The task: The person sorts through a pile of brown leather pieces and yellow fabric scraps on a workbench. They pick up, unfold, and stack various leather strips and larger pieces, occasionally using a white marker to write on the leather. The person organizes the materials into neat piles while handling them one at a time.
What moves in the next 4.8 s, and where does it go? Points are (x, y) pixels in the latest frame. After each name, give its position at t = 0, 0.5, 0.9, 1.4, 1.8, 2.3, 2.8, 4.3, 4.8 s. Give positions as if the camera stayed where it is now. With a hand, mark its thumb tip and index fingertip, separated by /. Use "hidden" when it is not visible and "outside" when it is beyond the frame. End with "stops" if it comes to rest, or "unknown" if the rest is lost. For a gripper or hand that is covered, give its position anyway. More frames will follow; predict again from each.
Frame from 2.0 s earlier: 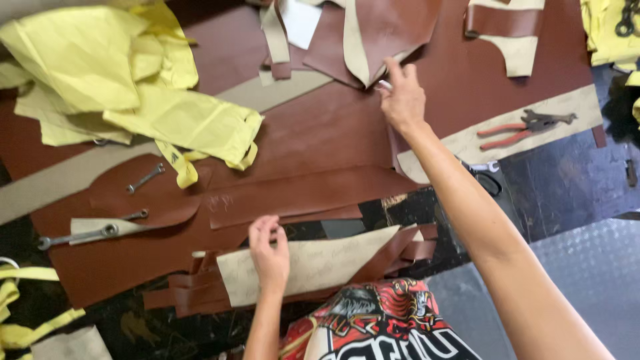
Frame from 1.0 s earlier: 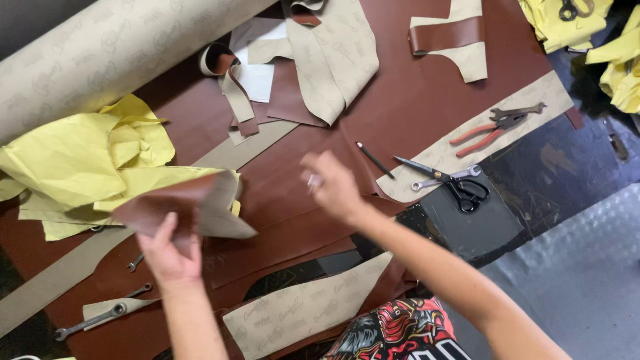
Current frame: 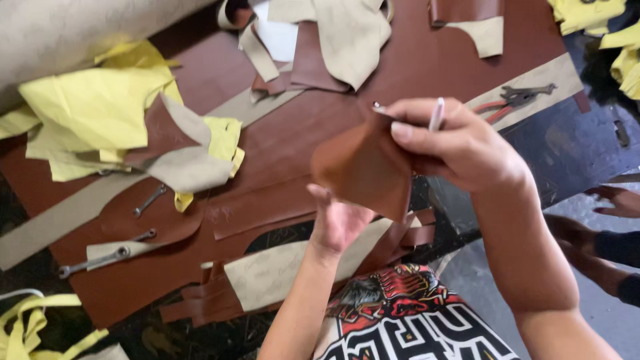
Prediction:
white marker: (437, 114) (418, 193) (408, 174) (407, 194) (387, 165) (397, 169) (388, 146) (501, 140) (589, 165)
wide brown leather panel: (365, 168) (301, 205) (280, 226) (294, 246) (310, 248) (322, 260) hidden hidden hidden
long brown leather panel with rounded end: (265, 205) (265, 205) (265, 205) (265, 205) (287, 178) (308, 191) (322, 247) (339, 204) (339, 204)
long wavy brown leather panel: hidden hidden hidden hidden hidden (356, 21) (356, 21) (420, 190) (457, 240)
left hand: (308, 188)/(363, 159) (224, 206)/(195, 184) (183, 243)/(156, 222) (209, 270)/(194, 252) (216, 245)/(205, 233) (226, 218)/(219, 216) (240, 269)/(213, 255) (322, 185)/(356, 153) (389, 273)/(404, 255)
right hand: (398, 128)/(383, 139) (400, 213)/(396, 215) (396, 196)/(398, 196) (402, 211)/(399, 211) (381, 170)/(382, 155) (387, 176)/(391, 173) (379, 149)/(389, 126) (449, 156)/(430, 156) (537, 177)/(518, 160)

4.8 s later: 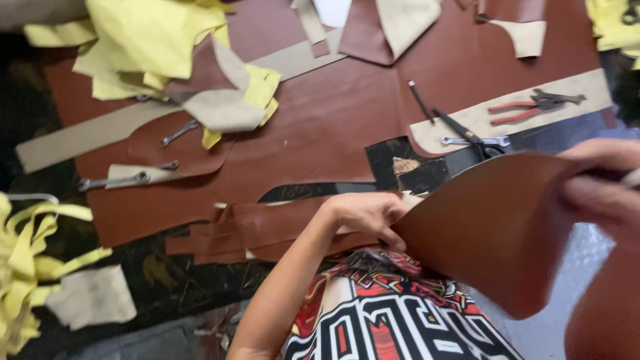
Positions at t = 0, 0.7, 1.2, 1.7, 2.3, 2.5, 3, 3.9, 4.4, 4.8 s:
white marker: (631, 179) (417, 225) (343, 216) (350, 218) (357, 219) (405, 192) (452, 175) (547, 74) (484, 84) outside
long wavy brown leather panel: (485, 225) (271, 223) (245, 210) (209, 213) (221, 210) (253, 215) (297, 198) (329, 195) stops
leather strip with wide flared end: (515, 18) (515, 18) (515, 18) hidden hidden hidden hidden (559, 4) (498, 25) outside
left hand: (403, 249)/(420, 236) (177, 219)/(172, 215) (201, 201)/(196, 202) (116, 212)/(111, 215) (119, 218)/(114, 218) (130, 220)/(126, 215) (193, 201)/(184, 196) (284, 225)/(274, 208) (380, 161)/(366, 135) (372, 178)/(367, 158)
right hand: (574, 184)/(558, 165) (409, 235)/(407, 234) (348, 235)/(339, 209) (358, 224)/(348, 211) (363, 225)/(356, 217) (406, 201)/(400, 197) (448, 181)/(445, 182) (531, 86)/(562, 55) (467, 85)/(463, 84) outside

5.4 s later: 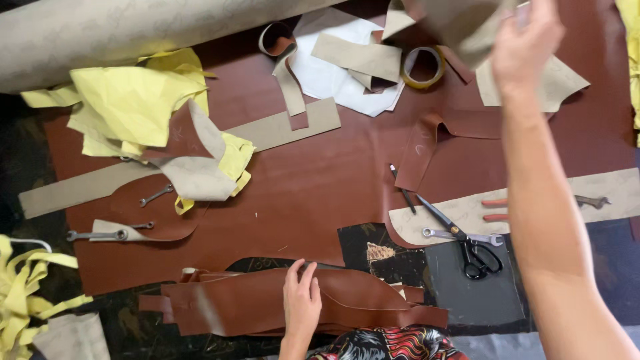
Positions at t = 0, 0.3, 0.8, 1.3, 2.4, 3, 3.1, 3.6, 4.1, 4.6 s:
white marker: (522, 17) (496, 75) (377, 106) (387, 213) (491, 158) (390, 216) (394, 229) (381, 206) (350, 229) (348, 232)
large folded leather piece: (455, 25) (482, 41) (461, 74) (461, 74) (461, 74) (461, 74) (461, 74) (461, 74) hidden hidden
long tapered leather strip: (357, 58) (357, 58) (346, 114) (333, 223) (350, 197) (358, 187) stops
narrow curled leather strip: (286, 75) (286, 75) (286, 75) (286, 75) (286, 75) (285, 80) (280, 72) (325, 169) (329, 213) (327, 217)
left hand: (314, 281)/(313, 265) (306, 243)/(306, 229) (317, 240)/(309, 222) (291, 201)/(287, 200) (228, 206)/(227, 205) (297, 123)/(291, 105) (289, 107)/(287, 99) (339, 209)/(322, 207) (326, 235)/(322, 219) (328, 236)/(327, 232)
right hand: (508, 28)/(511, 14) (480, 75)/(502, 58) (368, 117)/(356, 93) (378, 242)/(368, 235) (492, 177)/(488, 168) (385, 217)/(382, 206) (384, 227)/(383, 219) (368, 211)/(368, 186) (335, 237)/(329, 228) (335, 244)/(328, 236)

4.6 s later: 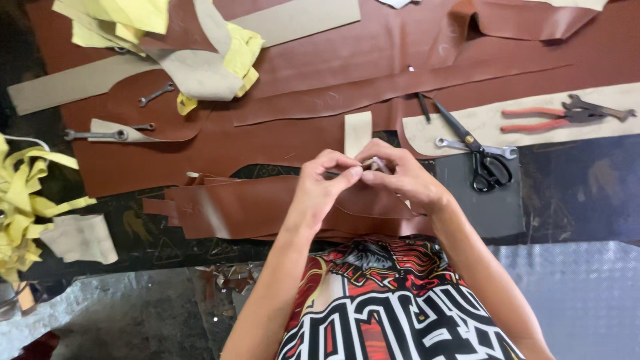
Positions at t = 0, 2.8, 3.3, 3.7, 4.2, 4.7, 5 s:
long wavy brown leather panel: (275, 207) (275, 207) (251, 196) (246, 203) hidden hidden hidden
stack of brown leather strips: (290, 210) (290, 210) (294, 205) (306, 204) (301, 205) (290, 197) (297, 198)
left hand: (358, 170)/(358, 166) (251, 124)/(247, 110) (297, 232)/(289, 191) (298, 217)/(300, 178) (299, 233)/(305, 218) (302, 234)/(305, 228) (274, 214)/(274, 201)
right hand: (366, 178)/(357, 170) (493, 69)/(496, 55) (360, 218)/(349, 199) (375, 241)/(354, 229) (422, 199)/(418, 192) (307, 217)/(303, 200) (325, 228)/(320, 203)

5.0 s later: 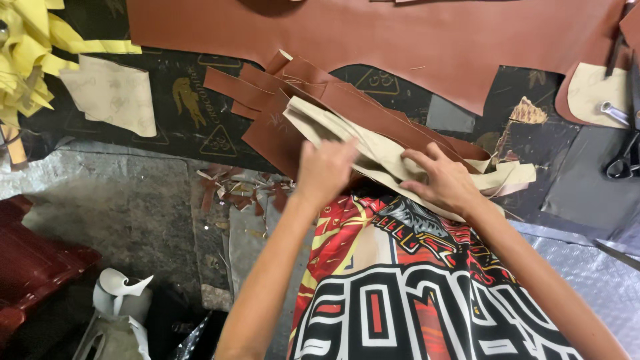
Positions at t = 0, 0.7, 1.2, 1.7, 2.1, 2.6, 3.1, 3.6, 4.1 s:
stack of brown leather strips: (355, 140) (365, 145) (366, 150) (372, 150) (373, 150) (374, 157) (377, 153) (378, 152) (382, 148)
left hand: (351, 156)/(354, 140) (312, 184)/(318, 168) (298, 178)/(314, 163) (316, 185)/(327, 159) (330, 185)/(337, 163) (323, 193)/(336, 169) (319, 200)/(333, 182) (347, 153)/(354, 127) (364, 149)/(376, 135)
right hand: (405, 187)/(406, 157) (410, 163)/(419, 136) (397, 191)/(390, 179) (416, 194)/(398, 183) (412, 173)/(414, 147) (414, 204)/(403, 184) (411, 212)/(407, 202) (407, 182)/(414, 143) (416, 154)/(425, 113)

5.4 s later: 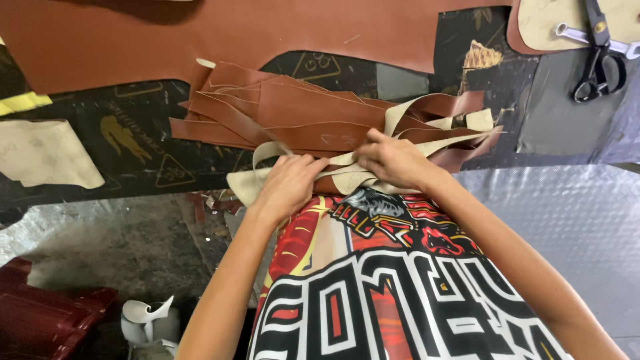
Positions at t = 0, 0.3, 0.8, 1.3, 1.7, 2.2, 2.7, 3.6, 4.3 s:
left hand: (311, 178)/(326, 160) (307, 156)/(301, 128) (303, 168)/(302, 144) (308, 166)/(320, 149) (313, 180)/(313, 168) (313, 160)/(310, 146) (316, 126)/(317, 89) (303, 157)/(304, 140) (300, 149)/(304, 141)
right hand: (362, 166)/(358, 157) (364, 159)/(357, 142) (345, 124)/(349, 98) (353, 173)/(344, 168) (353, 144)/(349, 130) (355, 120)/(357, 90) (351, 136)/(347, 126) (348, 135)/(344, 112) (350, 137)/(346, 118)

